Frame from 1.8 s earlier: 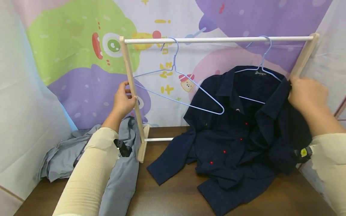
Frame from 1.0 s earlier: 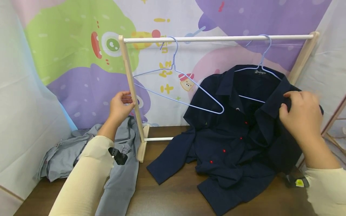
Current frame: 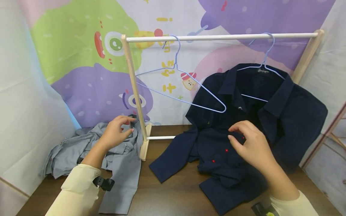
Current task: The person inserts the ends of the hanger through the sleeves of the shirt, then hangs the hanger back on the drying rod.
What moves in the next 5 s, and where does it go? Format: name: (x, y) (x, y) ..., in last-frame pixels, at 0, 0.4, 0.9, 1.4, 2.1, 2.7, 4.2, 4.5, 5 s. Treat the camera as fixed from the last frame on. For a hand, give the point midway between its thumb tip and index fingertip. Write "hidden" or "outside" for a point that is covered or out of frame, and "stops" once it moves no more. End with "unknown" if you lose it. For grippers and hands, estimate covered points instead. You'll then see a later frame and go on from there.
gray shirt: (92, 146) (92, 146) (92, 146) (92, 146) (92, 146) (104, 150) (105, 159) (106, 158) (105, 162)
left hand: (135, 124) (131, 132) (120, 138) (106, 143) (88, 140) (90, 139) (83, 157) (82, 160) (77, 170)
right hand: (225, 132) (195, 142) (173, 141) (152, 151) (136, 161) (131, 157) (135, 172) (128, 162) (122, 170)

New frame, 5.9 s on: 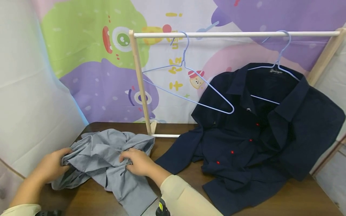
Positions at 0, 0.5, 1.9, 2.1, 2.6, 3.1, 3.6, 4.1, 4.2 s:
gray shirt: (104, 162) (104, 159) (116, 146) (122, 145) (136, 142) (155, 137) (179, 142) (184, 148) (183, 150)
left hand: (75, 157) (72, 153) (86, 134) (92, 131) (110, 127) (134, 124) (162, 127) (161, 132) (160, 133)
right hand: (125, 161) (124, 154) (144, 137) (150, 137) (166, 132) (192, 129) (219, 132) (222, 142) (221, 143)

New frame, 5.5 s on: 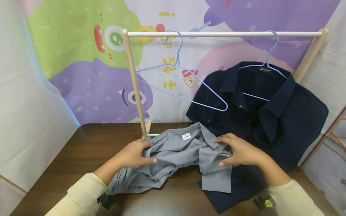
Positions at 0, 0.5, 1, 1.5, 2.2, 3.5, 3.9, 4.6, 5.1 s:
light blue wire hanger: (179, 80) (179, 80) (179, 80) (179, 80) (179, 80) (179, 80) (179, 80) (181, 79) (188, 72)
left hand: (154, 151) (148, 139) (150, 142) (146, 139) (141, 131) (144, 142) stops
right hand: (213, 150) (209, 137) (208, 142) (219, 132) (231, 134) (212, 100) (204, 89) (199, 81) (209, 77)

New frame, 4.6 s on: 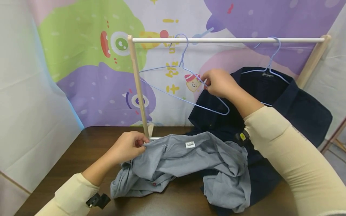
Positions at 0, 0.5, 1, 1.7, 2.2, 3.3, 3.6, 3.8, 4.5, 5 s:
light blue wire hanger: (183, 83) (191, 76) (204, 87) (219, 128) (200, 147) (180, 143) (178, 145) (178, 145) (177, 150) (175, 148)
left hand: (146, 144) (146, 143) (146, 141) (143, 132) (145, 129) (158, 140) (160, 131) (162, 133) (159, 138) (158, 136)
right hand: (201, 85) (211, 82) (229, 90) (248, 125) (227, 145) (201, 143) (201, 147) (201, 149) (200, 150) (218, 148)

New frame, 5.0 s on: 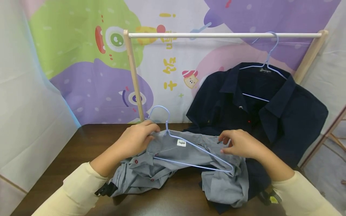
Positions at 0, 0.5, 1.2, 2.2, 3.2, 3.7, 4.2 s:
gray shirt: (177, 158) (179, 157) (181, 155) (185, 156) (189, 156) (192, 154) (197, 150)
light blue wire hanger: (173, 145) (170, 137) (170, 131) (174, 127) (185, 126) (195, 124) (207, 119)
left hand: (156, 133) (153, 130) (154, 125) (160, 124) (161, 122) (151, 127) (131, 132)
right hand: (216, 145) (230, 135) (212, 141) (202, 133) (216, 125) (223, 125) (234, 123)

